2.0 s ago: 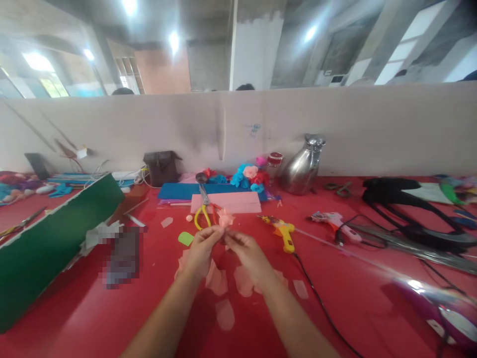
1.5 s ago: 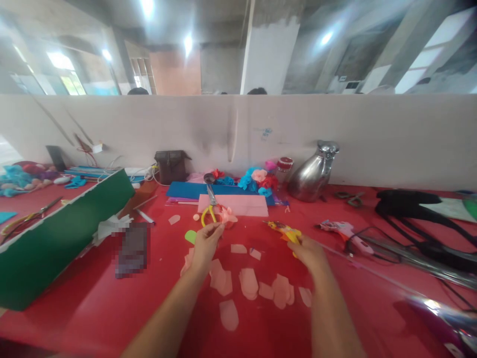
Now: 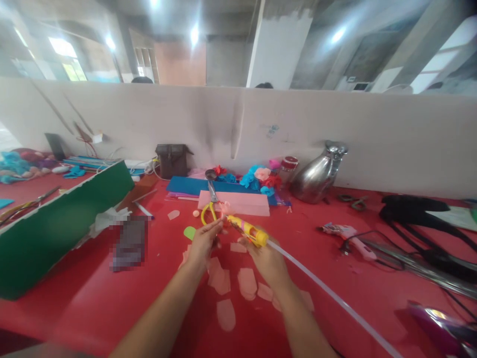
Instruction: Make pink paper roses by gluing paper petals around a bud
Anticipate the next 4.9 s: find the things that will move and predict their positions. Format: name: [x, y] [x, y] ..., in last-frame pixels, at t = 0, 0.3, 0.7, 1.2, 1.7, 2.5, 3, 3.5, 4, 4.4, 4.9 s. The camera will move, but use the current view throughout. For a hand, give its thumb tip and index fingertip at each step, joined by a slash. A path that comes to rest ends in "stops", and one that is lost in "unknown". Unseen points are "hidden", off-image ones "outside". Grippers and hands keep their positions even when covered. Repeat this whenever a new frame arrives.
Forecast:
pink paper rose: [224, 210] [225, 210] [225, 210] [224, 210] [226, 210] [225, 210] [225, 210] [225, 210] [225, 208] [235, 237] [229, 228]
yellow hot glue gun: [250, 232] [249, 232] [249, 232] [249, 232] [250, 233] [251, 231] [253, 231] [253, 230] [283, 221] [293, 231] [297, 237]
left hand: [224, 222]/[224, 218] [225, 222]/[225, 219] [225, 223]/[225, 219] [225, 223]/[224, 219] [225, 223]/[224, 218] [224, 222]/[223, 218] [225, 223]/[224, 218] [225, 223]/[224, 218] [225, 222]/[225, 215] [229, 233]/[232, 232] [232, 233]/[234, 231]
right hand: [241, 236]/[244, 236] [242, 234]/[245, 237] [242, 235]/[246, 239] [242, 235]/[246, 239] [241, 236]/[245, 240] [243, 235]/[246, 237] [244, 234]/[246, 236] [243, 234]/[247, 236] [269, 221]/[267, 230] [287, 232]/[294, 240] [237, 238]/[233, 234]

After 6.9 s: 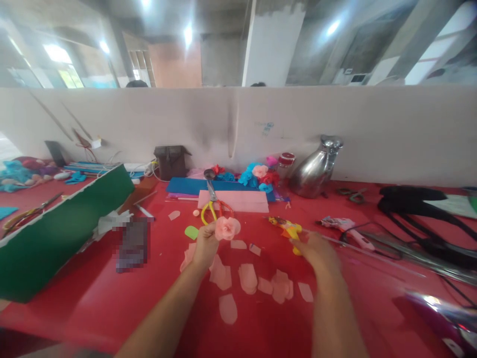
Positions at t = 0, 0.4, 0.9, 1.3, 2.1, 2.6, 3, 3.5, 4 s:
pink paper rose: [227, 229] [220, 207] [222, 210] stops
yellow hot glue gun: hidden [297, 220] [279, 215] [250, 224] stops
left hand: [229, 230]/[229, 234] [222, 219]/[223, 219] [223, 222]/[222, 223] stops

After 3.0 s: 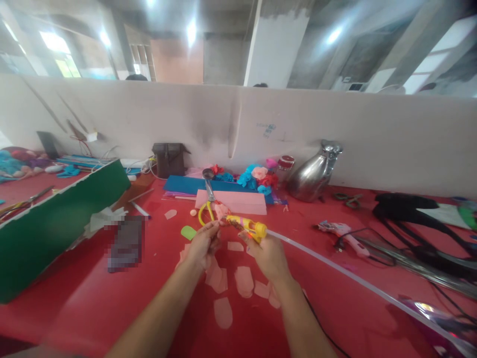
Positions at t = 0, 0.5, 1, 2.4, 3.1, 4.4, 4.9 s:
pink paper rose: [221, 212] [221, 212] [221, 212] [213, 201] [216, 203] [219, 205] [227, 211]
yellow hot glue gun: [250, 228] [248, 228] [250, 228] [277, 237] stops
pink paper petal: hidden hidden hidden hidden hidden [219, 272] [227, 231]
left hand: [221, 225]/[218, 227] [221, 225]/[219, 226] [222, 226]/[218, 227] [213, 216]/[213, 218] [215, 218]/[216, 220] [218, 219]/[217, 222] [225, 224]/[223, 226]
right hand: [242, 232]/[245, 237] [241, 233]/[244, 236] [242, 233]/[246, 234] [246, 259]/[242, 257] [252, 285]/[250, 292] [222, 265]/[221, 269] [231, 228]/[230, 230]

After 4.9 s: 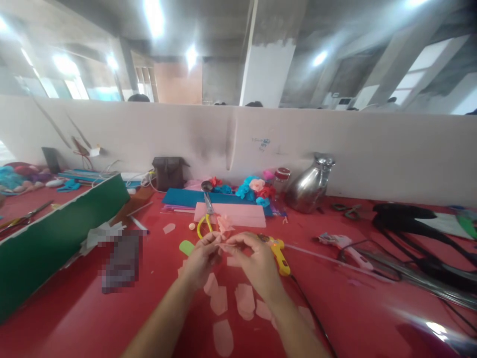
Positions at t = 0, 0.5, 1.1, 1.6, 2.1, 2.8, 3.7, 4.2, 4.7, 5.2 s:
pink paper rose: [224, 225] [230, 228] [232, 229] [232, 231] [224, 242] [234, 229] [232, 229] [235, 229] [227, 235] [226, 236]
pink paper petal: [225, 246] [229, 241] [230, 242] [224, 242] [223, 242] [220, 242] [217, 237] [220, 267] stops
left hand: [222, 238]/[221, 241] [226, 240]/[226, 244] [228, 243]/[228, 245] [228, 243]/[226, 248] [224, 253]/[223, 258] [229, 252]/[230, 243] [222, 240]/[217, 229] [221, 253]/[225, 248] [223, 243]/[228, 244] [223, 243]/[227, 241]
right hand: [228, 243]/[228, 245] [237, 239]/[232, 241] [239, 241]/[237, 236] [239, 245]/[247, 236] [229, 248]/[226, 257] [231, 243]/[230, 241] [232, 242]/[232, 241] [234, 241]/[235, 242] [230, 246]/[228, 243] [228, 247]/[225, 244]

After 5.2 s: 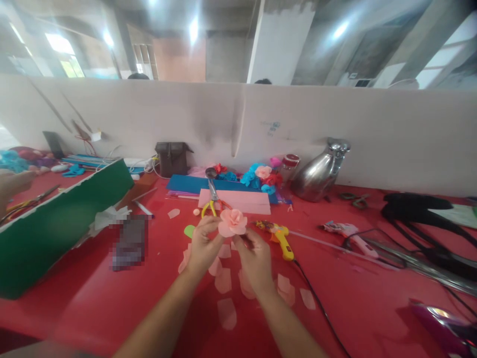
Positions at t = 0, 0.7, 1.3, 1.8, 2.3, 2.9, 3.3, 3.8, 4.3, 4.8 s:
pink paper rose: [233, 222] [235, 219] [231, 222] [233, 225] [226, 217] [236, 224] [232, 221] [246, 242] [244, 244] [246, 246]
left hand: [229, 228]/[233, 227] [226, 227]/[228, 224] [228, 231]/[231, 229] [230, 231]/[234, 230] [222, 225]/[223, 229] [227, 231]/[229, 236] [230, 229]/[232, 232] [230, 234]/[238, 241] [229, 235]/[236, 243] [230, 239]/[235, 251]
right hand: [234, 232]/[231, 229] [235, 232]/[232, 230] [234, 235]/[231, 230] [233, 235]/[229, 230] [238, 234]/[240, 232] [243, 235]/[239, 229] [260, 227]/[256, 226] [256, 225]/[251, 232] [248, 233]/[249, 239] [251, 236]/[249, 241]

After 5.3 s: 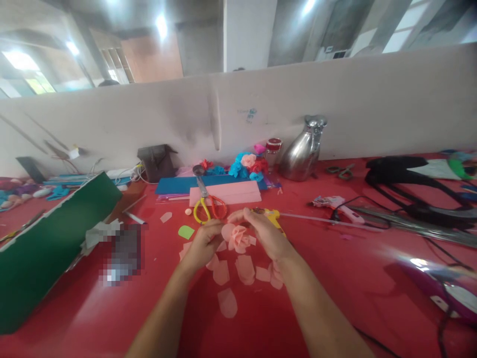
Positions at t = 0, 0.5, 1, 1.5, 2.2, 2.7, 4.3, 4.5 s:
pink paper rose: [237, 237] [222, 211] [211, 203] stops
yellow hot glue gun: [273, 218] [273, 218] [268, 218] [267, 212] [231, 219] stops
left hand: [225, 233]/[229, 244] [218, 221]/[220, 227] [213, 216]/[214, 211] stops
right hand: [246, 209]/[232, 219] [259, 200]/[254, 204] [273, 225]/[278, 226] [267, 221]/[267, 220] [237, 224]/[236, 219] [233, 228]/[235, 226] [232, 229]/[241, 231] [232, 229]/[243, 231]

